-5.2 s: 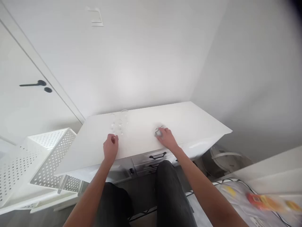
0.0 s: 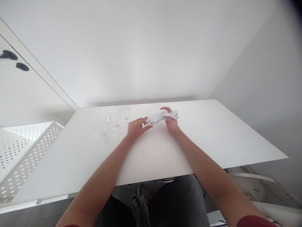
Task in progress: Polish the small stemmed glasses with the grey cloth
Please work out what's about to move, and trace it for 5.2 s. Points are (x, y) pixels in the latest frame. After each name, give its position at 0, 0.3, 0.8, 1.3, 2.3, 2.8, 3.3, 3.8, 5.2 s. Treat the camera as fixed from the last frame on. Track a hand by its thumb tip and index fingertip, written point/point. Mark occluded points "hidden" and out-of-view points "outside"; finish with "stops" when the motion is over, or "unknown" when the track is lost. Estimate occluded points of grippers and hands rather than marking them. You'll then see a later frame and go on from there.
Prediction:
grey cloth: (163, 117) (165, 116) (171, 109) (157, 113) (159, 118) (162, 118) (160, 120) (157, 116) (152, 116)
left hand: (151, 126)/(148, 119) (151, 125)/(148, 119) (151, 123)/(147, 118) (151, 125)/(148, 120) (151, 127)/(148, 122) (152, 126)/(148, 120) (152, 128)/(149, 121) (149, 124)/(148, 119) (148, 121)/(146, 118)
right hand: (163, 115)/(160, 111) (163, 114)/(160, 111) (172, 109)/(172, 109) (170, 107)/(158, 110) (155, 122)/(154, 110) (157, 119)/(159, 112) (158, 121)/(158, 112) (162, 115)/(158, 116) (154, 121)/(153, 107)

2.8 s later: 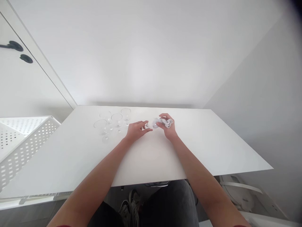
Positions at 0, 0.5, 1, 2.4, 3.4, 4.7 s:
grey cloth: (162, 122) (161, 124) (158, 120) (153, 119) (149, 129) (153, 129)
small clear stemmed glass: (152, 125) (152, 126) (150, 121) (149, 119) (150, 120) (144, 122)
left hand: (152, 130)/(148, 124) (152, 131)/(149, 124) (150, 127)/(148, 122) (148, 124)/(146, 121) (150, 125)/(149, 129) (145, 121)/(146, 114)
right hand: (158, 123)/(159, 116) (158, 125)/(158, 117) (163, 120)/(159, 120) (155, 125)/(155, 112) (152, 125)/(148, 117) (153, 120)/(151, 124)

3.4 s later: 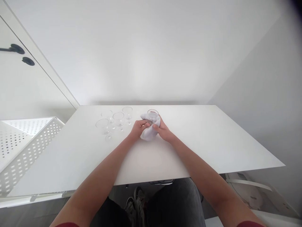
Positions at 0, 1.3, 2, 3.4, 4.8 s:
grey cloth: (151, 127) (155, 127) (156, 123) (156, 120) (163, 114)
small clear stemmed glass: (151, 118) (145, 121) (143, 121) (147, 121) (150, 121)
left hand: (151, 123)/(151, 127) (147, 119)/(147, 112) (144, 117)/(146, 111) (150, 124)/(143, 114) (147, 120)/(145, 112)
right hand: (154, 123)/(149, 115) (155, 118)/(153, 122) (152, 122)/(150, 125) (161, 113)/(158, 116) (166, 113)/(165, 111)

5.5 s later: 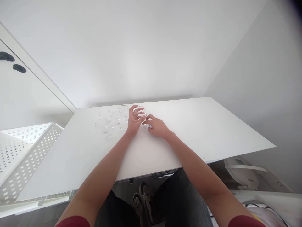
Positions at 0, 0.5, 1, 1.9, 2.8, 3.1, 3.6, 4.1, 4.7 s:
grey cloth: (150, 125) (149, 126) (165, 123) (171, 115) (150, 117) (158, 120) (160, 111) (156, 113) (159, 105)
small clear stemmed glass: (141, 115) (146, 114) (172, 105) (188, 102) stops
small clear stemmed glass: (125, 112) (125, 112) (125, 112) (125, 112) (138, 109) (141, 112) stops
left hand: (145, 116)/(138, 107) (148, 118)/(140, 108) (147, 116)/(140, 108) (138, 110)/(141, 120) (142, 113)/(145, 112) (138, 110)/(145, 107) (141, 111)/(148, 109) (140, 110)/(146, 109) (137, 109)/(143, 108)
right hand: (150, 128)/(143, 126) (150, 128)/(145, 125) (165, 119)/(165, 115) (172, 111)/(173, 108) (146, 109)/(146, 112) (158, 111)/(155, 110) (170, 103)/(166, 107) (161, 106)/(161, 112) (168, 104)/(170, 110)

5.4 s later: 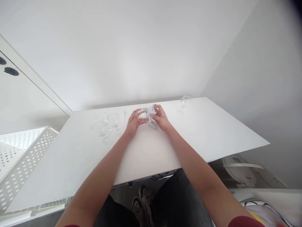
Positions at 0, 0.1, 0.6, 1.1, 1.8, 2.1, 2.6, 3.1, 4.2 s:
small clear stemmed glass: (140, 114) (141, 114) (141, 115) (142, 116) (145, 118) (147, 120) (151, 117) (150, 115) (151, 118)
left hand: (138, 112)/(142, 109) (138, 112)/(141, 109) (138, 113)/(144, 112) (140, 115)/(145, 113) (146, 120)/(148, 113) (150, 123)/(149, 112) (147, 122)/(153, 123) (146, 120)/(150, 121) (147, 124)/(149, 127)
right hand: (151, 114)/(154, 111) (150, 117)/(152, 109) (147, 123)/(145, 109) (151, 122)/(147, 108) (155, 122)/(149, 107) (155, 121)/(151, 109) (156, 117)/(156, 108) (156, 112)/(156, 110) (158, 108)/(151, 112)

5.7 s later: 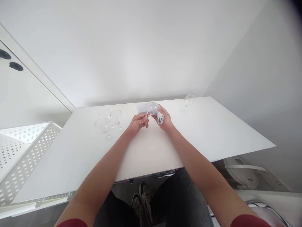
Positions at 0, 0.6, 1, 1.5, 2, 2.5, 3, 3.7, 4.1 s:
grey cloth: (153, 112) (149, 108) (154, 119) (157, 117) (160, 116) (150, 114) (155, 111) (151, 119) (152, 114)
small clear stemmed glass: (151, 111) (150, 116) (152, 119) (154, 116) (154, 116) (149, 112) (158, 105) (143, 114) (143, 114)
left hand: (148, 117)/(149, 121) (150, 119)/(148, 124) (152, 124)/(149, 129) (152, 121)/(153, 124) (151, 119)/(152, 122) (150, 119)/(151, 121) (147, 116)/(148, 114) (142, 111)/(143, 111) (145, 113)/(141, 110)
right hand: (159, 107)/(153, 105) (147, 117)/(142, 114) (153, 112)/(152, 115) unknown

